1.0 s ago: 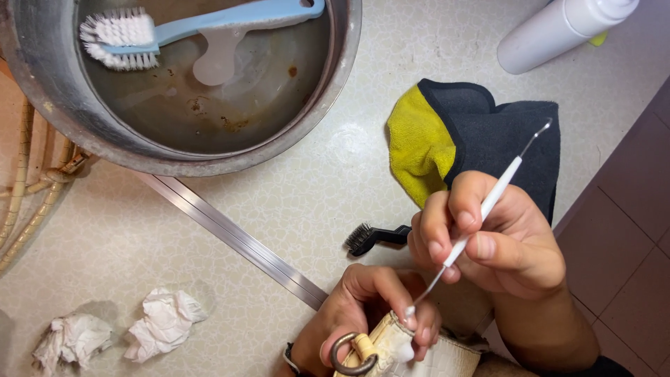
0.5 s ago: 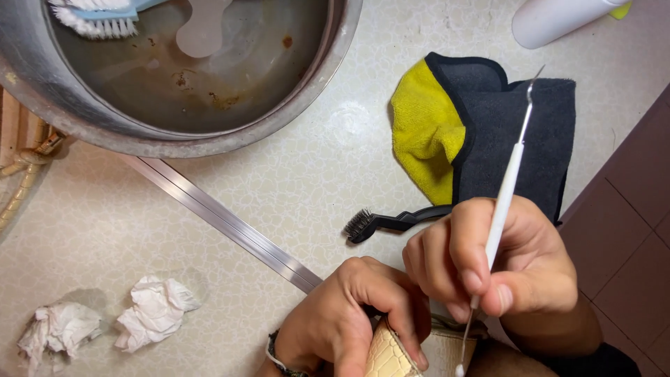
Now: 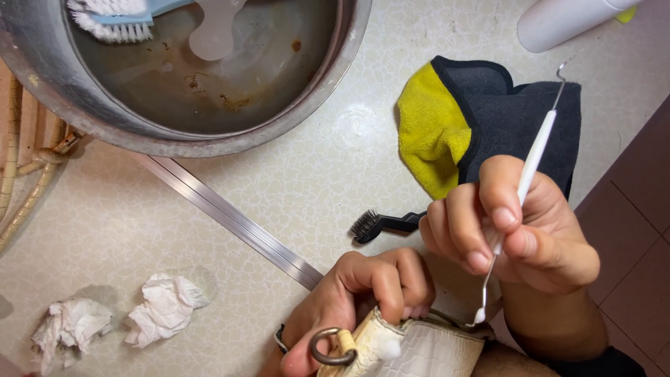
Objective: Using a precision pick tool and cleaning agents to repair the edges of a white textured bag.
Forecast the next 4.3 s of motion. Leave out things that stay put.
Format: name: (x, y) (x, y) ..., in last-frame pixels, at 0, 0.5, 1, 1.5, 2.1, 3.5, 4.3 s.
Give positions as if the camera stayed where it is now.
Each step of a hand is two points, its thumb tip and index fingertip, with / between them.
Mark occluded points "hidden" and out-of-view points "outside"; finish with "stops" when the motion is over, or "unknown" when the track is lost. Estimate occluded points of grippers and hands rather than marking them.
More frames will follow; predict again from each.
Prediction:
white-handled metal pick tool: (526, 182) (519, 178) (506, 199) (499, 235) (522, 260) (513, 253) (512, 252)
left hand: (287, 366)/(384, 330) (278, 374)/(371, 348) (278, 313)/(392, 351) (408, 322)/(401, 360) (414, 319)/(394, 341) (417, 324)/(417, 345) (414, 321)/(412, 346)
right hand: (515, 243)/(509, 230) (516, 237)/(506, 222) (490, 269)/(485, 248) (479, 299)/(485, 264) (475, 309)/(501, 282) (474, 306)/(493, 278) (472, 305)/(492, 278)

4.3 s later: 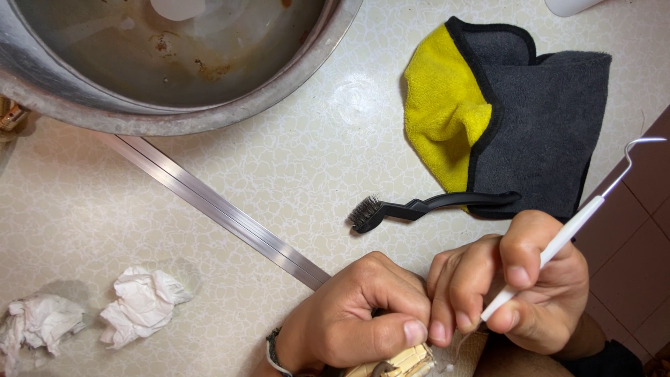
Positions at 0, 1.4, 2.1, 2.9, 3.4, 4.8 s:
white-handled metal pick tool: (544, 258) (541, 256) (540, 255) (535, 252) stops
right hand: (495, 317)/(517, 286) (493, 314)/(516, 284) (490, 314)/(514, 283) (489, 313)/(511, 279) (488, 312)/(511, 279) (486, 306)/(509, 276)

